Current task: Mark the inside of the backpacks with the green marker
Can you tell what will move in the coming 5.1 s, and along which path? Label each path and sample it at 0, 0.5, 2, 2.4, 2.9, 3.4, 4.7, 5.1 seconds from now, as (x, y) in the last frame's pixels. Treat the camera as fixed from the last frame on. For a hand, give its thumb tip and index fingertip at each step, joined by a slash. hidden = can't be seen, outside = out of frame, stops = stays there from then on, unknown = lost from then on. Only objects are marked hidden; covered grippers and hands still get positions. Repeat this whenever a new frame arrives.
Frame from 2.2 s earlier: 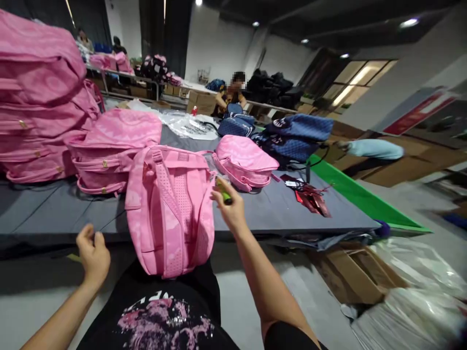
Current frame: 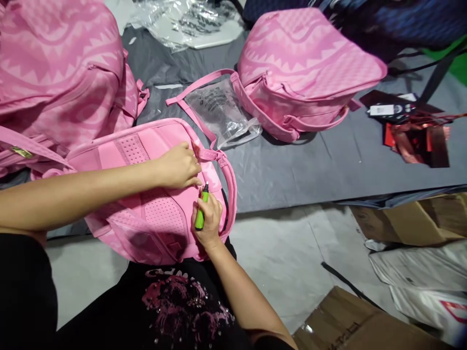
pink backpack: (150, 194) (151, 194) (136, 186) (137, 187) (135, 185) (133, 182) (145, 201) (141, 206)
green marker: (201, 209) (217, 208) (218, 176) (223, 175) (212, 167) (208, 162) (212, 173) (228, 191)
left hand: (202, 184)/(190, 175) (188, 184)/(178, 168) (190, 184)/(189, 186) (192, 185)/(189, 187) (191, 183)/(189, 186) (191, 183)/(189, 184) (194, 194)/(190, 186) (173, 184)/(172, 185)
right hand: (198, 207)/(198, 201) (208, 205)/(212, 196) (199, 177)/(201, 180) (203, 176)/(205, 181) (196, 172)/(201, 179) (193, 172)/(204, 178) (198, 174)/(203, 184) (206, 190)/(204, 192)

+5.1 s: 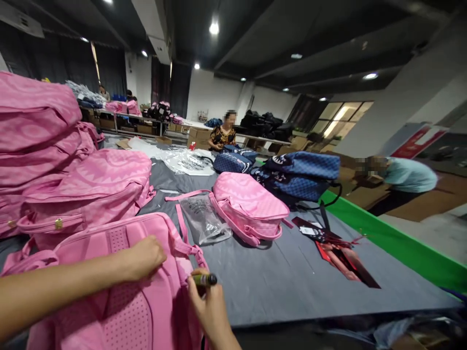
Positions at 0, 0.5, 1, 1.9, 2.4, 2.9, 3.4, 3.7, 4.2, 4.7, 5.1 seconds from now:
pink backpack: (120, 292) outside (127, 329) (153, 327) (149, 323) (150, 319) (147, 315) (145, 315) (145, 313) (142, 313) (140, 317)
green marker: (202, 280) outside (176, 308) (179, 322) (181, 289) (180, 288) (180, 289) (178, 290) (179, 292) (175, 290) (176, 287)
left hand: (157, 269)/(156, 270) (162, 328)/(166, 311) (146, 282)/(156, 273) (166, 271)/(186, 243) (165, 270)/(182, 239) (168, 266)/(182, 241) (173, 267)/(184, 243) (169, 266)/(181, 242) (167, 266)/(182, 242) (166, 266)/(182, 243) (166, 261)/(180, 243)
right hand: (185, 277)/(183, 279) (190, 318)/(177, 317) (173, 300)/(160, 295) (170, 312)/(167, 297) (170, 289)/(171, 284) (175, 291)/(164, 283) (180, 289)/(162, 285) (179, 289)/(163, 286) (181, 290)/(165, 287) (175, 291)/(164, 287) (168, 288)/(165, 284)

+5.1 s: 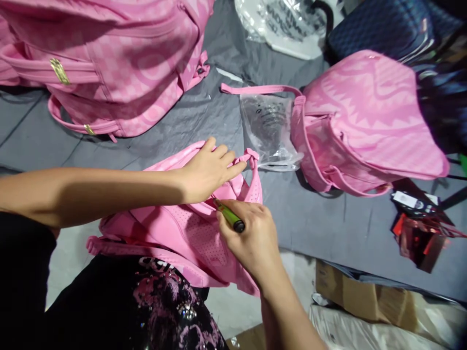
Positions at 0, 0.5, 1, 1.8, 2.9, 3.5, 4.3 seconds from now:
pink backpack: (182, 219) (187, 224) (195, 236) (201, 238) (191, 227) stops
green marker: (229, 215) (218, 214) (206, 217) (211, 212) (199, 204) (200, 201) (205, 202)
left hand: (218, 179)/(242, 163) (216, 180)/(241, 162) (187, 192)/(232, 155) (169, 176)/(219, 136) (175, 172)/(207, 138) stops
right hand: (218, 212)/(214, 204) (215, 209)/(212, 205) (200, 213)/(196, 199) (203, 210)/(198, 197) (195, 199)/(192, 188) (193, 199)/(191, 187) (193, 198)/(192, 184)

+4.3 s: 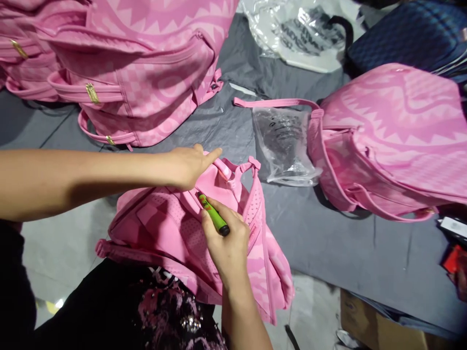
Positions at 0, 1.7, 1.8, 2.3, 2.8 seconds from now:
pink backpack: (196, 238) (200, 228) (201, 238) (207, 279) (195, 246)
green marker: (214, 214) (309, 187) (360, 208) (363, 304) hidden
small black card: hidden (309, 188) (330, 196) (260, 222) (214, 206)
left hand: (189, 182)/(218, 150) (191, 174)/(211, 147) (201, 177)/(223, 148) (266, 235)/(257, 219) (177, 200)/(172, 166)
right hand: (202, 209)/(201, 195) (306, 179)/(305, 182) (334, 196)/(328, 193) (308, 257)/(311, 234) (225, 216)/(214, 214)

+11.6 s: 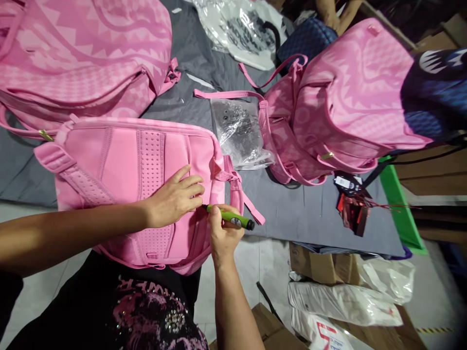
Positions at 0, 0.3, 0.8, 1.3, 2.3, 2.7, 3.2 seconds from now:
pink backpack: (139, 190) (140, 188) (140, 189) (140, 187) (139, 199) (140, 194) (151, 175)
green marker: (230, 217) (229, 214) (234, 211) (230, 206) (226, 202) (230, 203) (236, 211)
left hand: (199, 204)/(196, 203) (199, 201)/(196, 204) (198, 199)/(195, 203) (196, 200)/(195, 203) (200, 201)/(197, 204) (199, 205)/(197, 203) (191, 208)/(193, 197)
right hand: (214, 206)/(214, 208) (214, 204)/(214, 206) (215, 201)/(214, 205) (215, 197)/(213, 204) (216, 195)/(212, 203) (217, 196)/(212, 204) (220, 204)/(214, 207)

